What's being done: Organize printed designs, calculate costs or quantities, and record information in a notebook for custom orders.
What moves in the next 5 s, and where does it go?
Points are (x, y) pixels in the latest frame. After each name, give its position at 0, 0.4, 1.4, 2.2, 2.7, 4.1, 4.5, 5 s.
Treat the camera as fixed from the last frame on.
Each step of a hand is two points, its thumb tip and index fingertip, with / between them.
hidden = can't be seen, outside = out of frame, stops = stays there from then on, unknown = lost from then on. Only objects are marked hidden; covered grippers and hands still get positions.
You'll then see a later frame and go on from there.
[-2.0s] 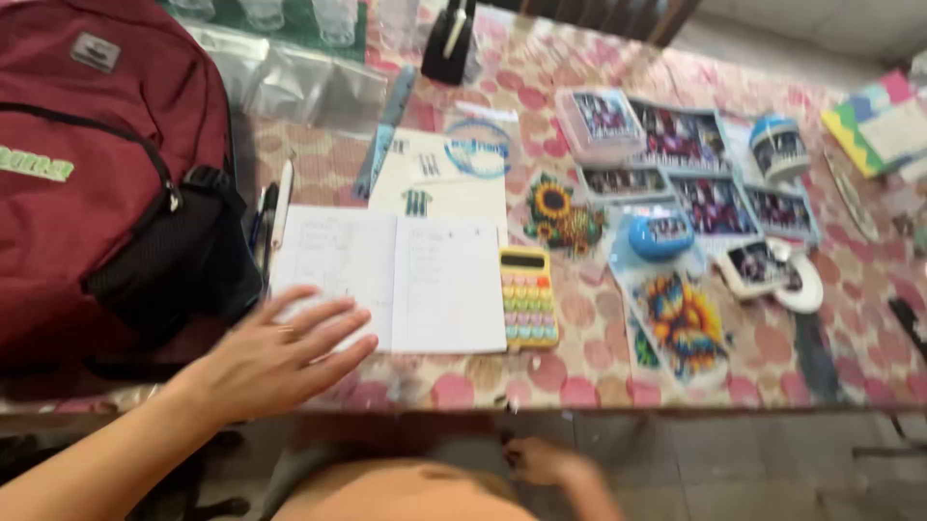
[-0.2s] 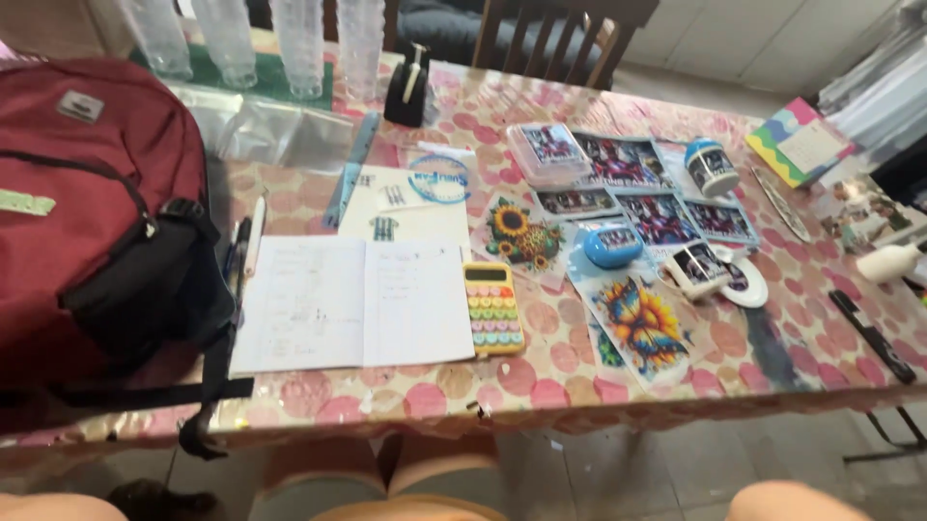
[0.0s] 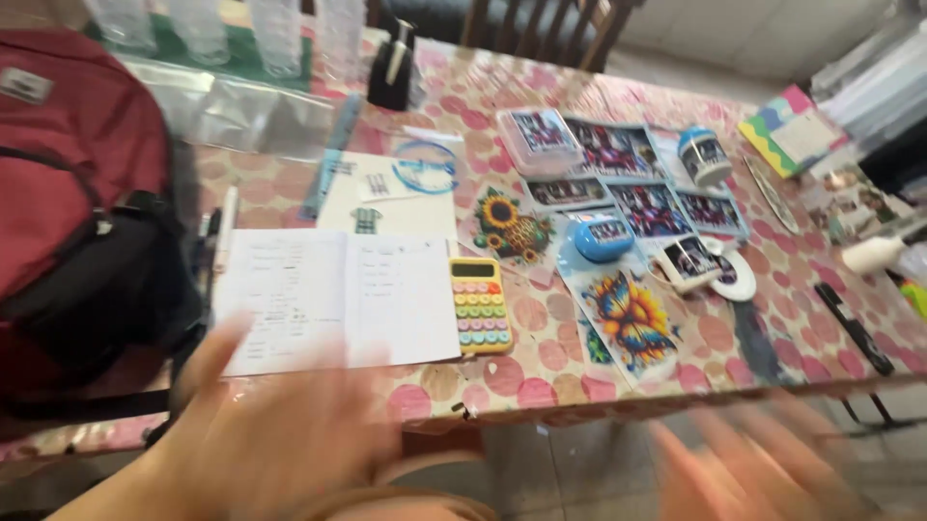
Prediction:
open notebook: (345, 300) (326, 314) (374, 316) (387, 332) (378, 329) stops
yellow calculator: (479, 305) (476, 307) (550, 322) stops
butterfly sunflower transfer sheet: (629, 321) (629, 321) (629, 321) (634, 328) (732, 270) (709, 271) (598, 240) (430, 282)
left hand: (368, 360)/(395, 330) (357, 393)/(370, 339) (397, 388)/(414, 345) (392, 392)/(408, 337) (373, 348)/(386, 294) (370, 324)/(372, 277) (368, 298)/(372, 256) (377, 298)/(379, 257)
right hand: (624, 402)/(649, 364) (459, 366)/(469, 305) (538, 364)/(570, 308) (658, 343)/(702, 327) (815, 317)/(815, 300) (800, 271)/(812, 271) (691, 224)/(700, 221) (492, 228)/(493, 219)

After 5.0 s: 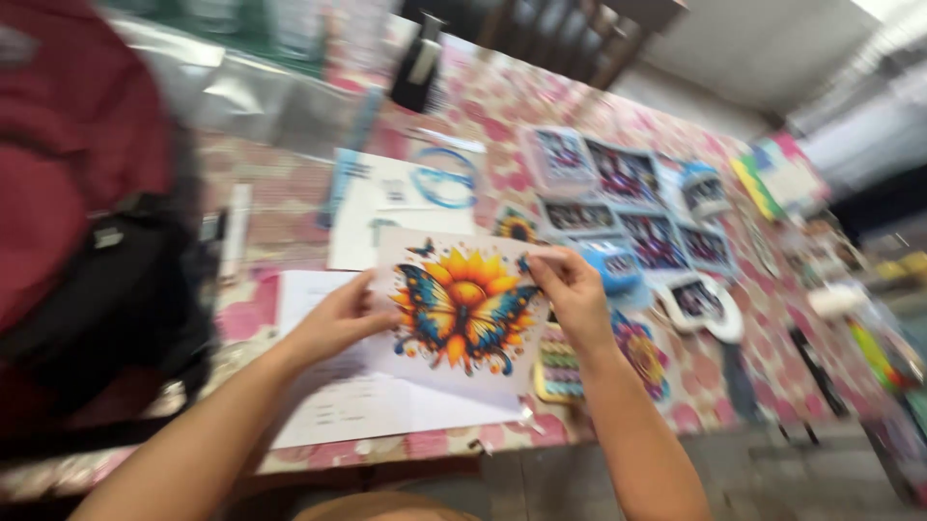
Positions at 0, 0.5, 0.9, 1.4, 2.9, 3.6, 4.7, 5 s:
butterfly sunflower transfer sheet: (461, 311) (425, 262) outside outside outside outside (422, 327) (434, 340)
translucent blue ruler: (349, 156) (349, 156) (349, 156) (349, 156) (349, 156) (349, 156) (349, 156) (364, 142)
left hand: (400, 321)/(400, 274) (356, 271)/(347, 228) outside outside outside outside (313, 290)/(318, 231) (356, 206)/(330, 189)
right hand: (528, 261)/(529, 251) (483, 258)/(481, 257) (173, 208)/(218, 121) (19, 247)/(39, 217) (20, 284)/(44, 209) (52, 291)/(64, 209) (488, 321)/(488, 304) (496, 346)/(500, 319)

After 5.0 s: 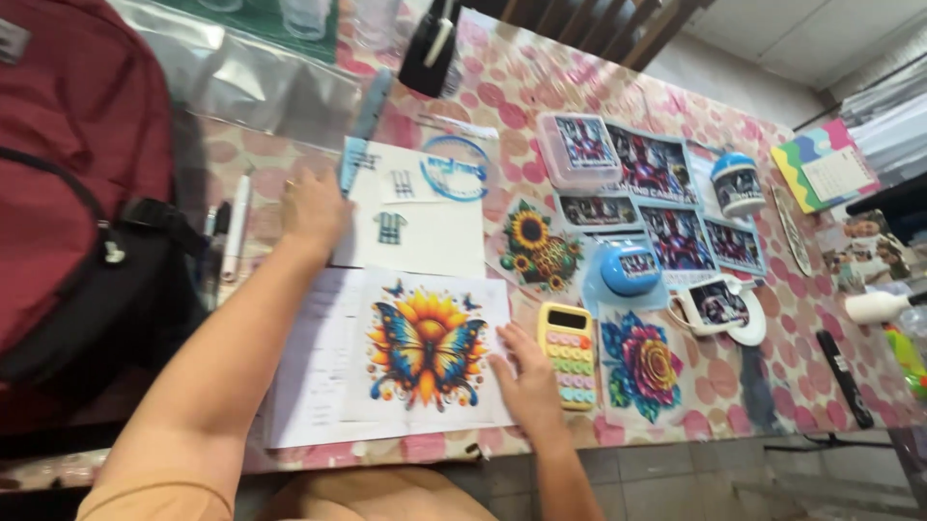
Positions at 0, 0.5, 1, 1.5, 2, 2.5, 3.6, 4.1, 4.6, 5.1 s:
translucent blue ruler: (362, 133) (333, 192) (477, 339) (457, 371) (447, 366) (455, 366) (440, 368) stops
left hand: (354, 201)/(328, 183) (352, 245)/(346, 219) (405, 404)/(416, 386) (425, 427)/(433, 388) (437, 395)/(442, 353) (439, 393)/(453, 350) (407, 376)/(425, 348) (425, 390)/(438, 355) stops
right hand: (493, 356)/(498, 328) (476, 382)/(482, 349) (512, 441)/(506, 423) (479, 489)/(485, 452) (458, 476)/(465, 442) (465, 474)/(473, 440) (450, 477)/(457, 442) stops

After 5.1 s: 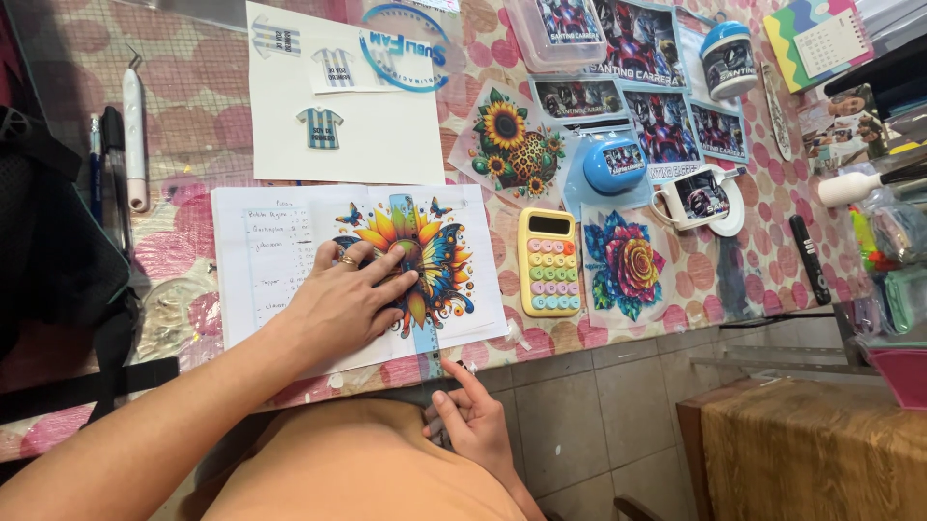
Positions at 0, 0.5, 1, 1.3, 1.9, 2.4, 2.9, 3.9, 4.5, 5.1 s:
butterfly sunflower transfer sheet: (403, 265) (402, 264) (403, 264) (402, 265) (401, 266) (402, 266) (400, 266) (368, 288) (331, 305) (330, 304)
translucent blue ruler: (416, 287) (415, 285) (415, 284) (416, 286) (433, 284) (440, 283) (439, 283) (456, 269) (353, 324) (351, 320)
left hand: (400, 313)/(413, 275) (400, 312)/(412, 274) (399, 312)/(414, 276) (399, 312)/(414, 276) (404, 311)/(432, 272) (403, 311)/(433, 271) (403, 311)/(432, 272) (340, 389)/(369, 345) (309, 400)/(311, 372) (308, 402)/(303, 370)
right hand: (436, 396)/(441, 360) (437, 396)/(441, 361) (438, 396)/(442, 361) (438, 397)/(443, 361) (452, 391)/(457, 356) (453, 390)/(459, 355) (453, 390)/(458, 355) (524, 344)/(516, 325) (459, 330)/(449, 300) (455, 325)/(446, 294)

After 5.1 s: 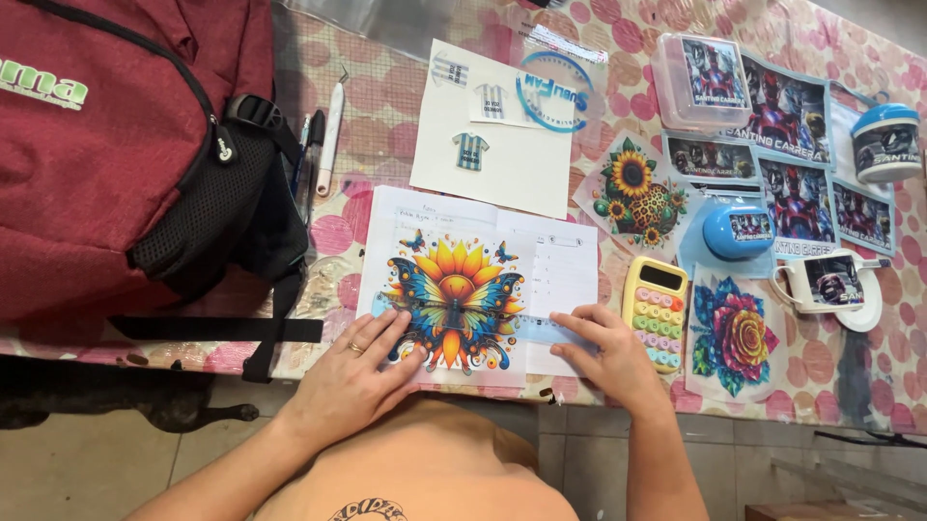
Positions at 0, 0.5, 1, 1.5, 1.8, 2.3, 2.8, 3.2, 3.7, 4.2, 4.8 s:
butterfly sunflower transfer sheet: (453, 301) (452, 301) (453, 299) (454, 299) (454, 302) (451, 306) (448, 310) (448, 310) (442, 316) stops
translucent blue ruler: (485, 318) (480, 318) (477, 315) (479, 313) (489, 316) (630, 197) (611, 178) stops
black-capped ballpoint pen: (311, 159) (311, 159) (311, 159) (311, 159) (311, 159) (311, 159) (321, 150) (440, 189) (597, 239) (574, 225) (585, 226)
left hand: (419, 383)/(420, 353) (417, 385)/(421, 353) (419, 383)/(421, 353) (419, 384)/(422, 354) (410, 382)/(420, 353) (406, 377)/(414, 361) (330, 198)/(333, 173) (369, 197)/(365, 186) (525, 287)/(517, 249) (519, 293)/(516, 245) (517, 292)/(516, 246)
right hand: (556, 348)/(553, 317) (556, 345)/(553, 315) (558, 341)/(553, 311) (559, 339)/(554, 307) (571, 350)/(571, 317) (637, 278)/(650, 250) (505, 237)/(509, 214) (535, 242)/(528, 225) (533, 203)/(541, 190) (517, 207)/(523, 212) (526, 208)/(532, 216)

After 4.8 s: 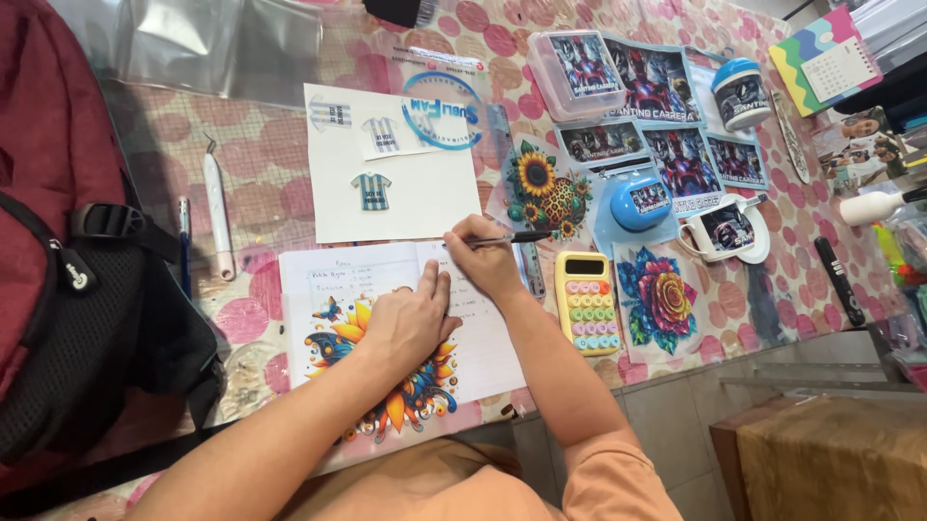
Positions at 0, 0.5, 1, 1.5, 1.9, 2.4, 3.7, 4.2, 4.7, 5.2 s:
butterfly sunflower transfer sheet: (382, 366) (382, 366) (382, 366) (382, 366) (394, 357) (388, 348) (345, 343) (333, 343) (272, 253) (274, 253)
translucent blue ruler: (514, 195) (514, 195) (514, 195) (514, 195) (514, 195) (514, 195) (514, 195) (511, 203) (579, 274) (524, 329)
black-capped ballpoint pen: (504, 240) (504, 239) (502, 236) (512, 251) (508, 277) (526, 243) (552, 285) (526, 265) (620, 419) (579, 480)
sunflower leopard heart transfer sheet: (547, 191) (547, 191) (547, 191) (547, 191) (547, 191) (547, 191) (491, 339) (465, 347) (465, 347) (479, 325)
left hand: (457, 319)/(444, 273) (458, 320)/(445, 274) (456, 318)/(444, 275) (456, 320)/(447, 271) (390, 338)/(388, 270) (364, 316)/(368, 286) (349, 471)/(383, 398) (254, 410)/(273, 351) (306, 353)/(329, 310) (464, 386)/(482, 350)
right hand: (443, 235)/(452, 242) (448, 237)/(456, 245) (450, 234)/(458, 244) (465, 230)/(474, 226) (460, 255)/(458, 255) (488, 240)/(479, 227) (522, 286)/(514, 280) (522, 264)/(529, 239) (601, 373)/(605, 343) (555, 439)/(560, 410)

